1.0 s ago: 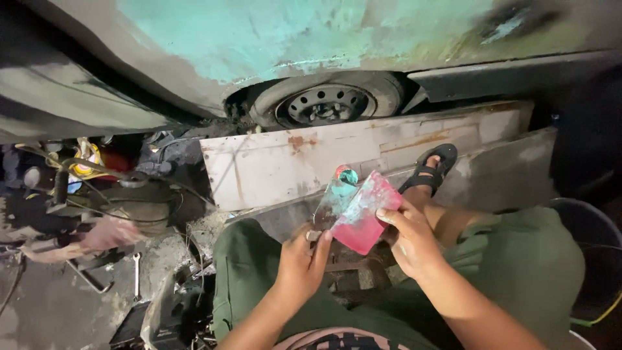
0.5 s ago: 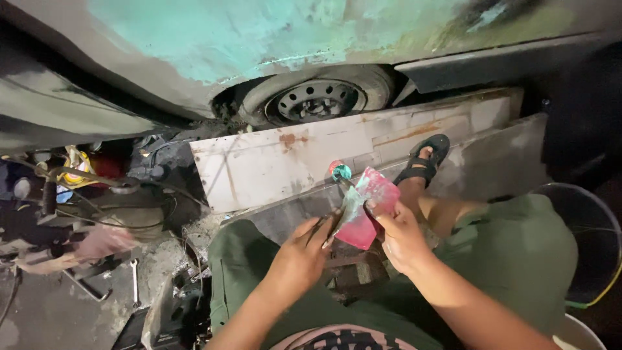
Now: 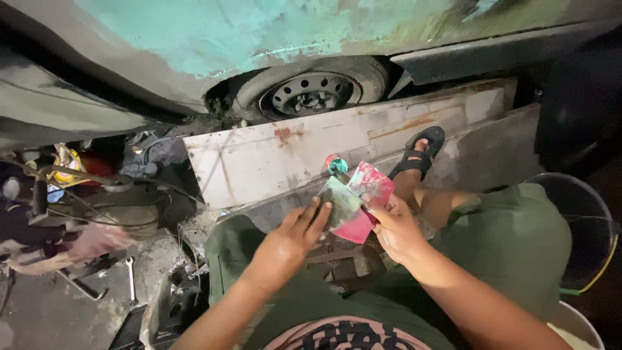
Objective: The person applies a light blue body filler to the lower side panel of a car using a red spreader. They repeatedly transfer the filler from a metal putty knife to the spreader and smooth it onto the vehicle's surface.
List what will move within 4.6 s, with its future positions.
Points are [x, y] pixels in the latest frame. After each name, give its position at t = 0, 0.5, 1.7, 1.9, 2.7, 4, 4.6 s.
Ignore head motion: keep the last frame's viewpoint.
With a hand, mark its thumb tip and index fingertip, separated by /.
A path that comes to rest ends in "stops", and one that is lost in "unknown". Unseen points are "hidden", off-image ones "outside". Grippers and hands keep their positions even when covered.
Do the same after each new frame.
red plastic spreader: [365, 202] [375, 197] [403, 196] [374, 208] [384, 200] [372, 205] [380, 190]
metal putty knife: [334, 203] [305, 206] [307, 217] [332, 225] [310, 206] [338, 212] [325, 194]
left hand: [298, 238]/[327, 210] [297, 227]/[293, 229] [294, 251]/[298, 252] [307, 254]/[315, 227] [301, 234]/[295, 228] [325, 243]/[331, 215] [310, 216]/[317, 193]
right hand: [367, 198]/[361, 197] [368, 199]/[370, 201] [405, 210]/[406, 212] [384, 212]/[379, 211] [393, 207]/[393, 204] [381, 207]/[379, 206] [387, 194]/[387, 191]

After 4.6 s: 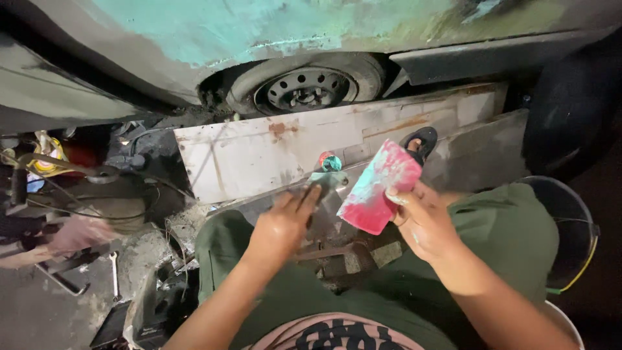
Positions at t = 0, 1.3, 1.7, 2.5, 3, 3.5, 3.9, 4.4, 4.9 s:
red plastic spreader: [380, 187] [390, 195] [379, 196] [404, 197] [393, 216] [386, 198] [377, 202] [389, 224] [388, 220]
metal putty knife: [324, 190] [331, 195] [343, 206] [327, 215] [314, 219] [348, 216] [337, 206] [336, 227] [330, 235]
left hand: [308, 211]/[316, 188] [320, 219]/[313, 217] [331, 232]/[341, 210] [312, 233]/[310, 240] [292, 240]/[299, 239] [329, 249]/[338, 223] [314, 236]/[329, 211] [313, 239]/[323, 233] [309, 249]/[314, 250]
right hand: [386, 191]/[386, 188] [395, 202]/[396, 192] [380, 198]/[382, 194] [409, 203]/[399, 195] [396, 227]/[390, 209] [385, 210]/[381, 207] [380, 208]/[388, 212] [391, 231]/[378, 218] [392, 230]/[382, 212]

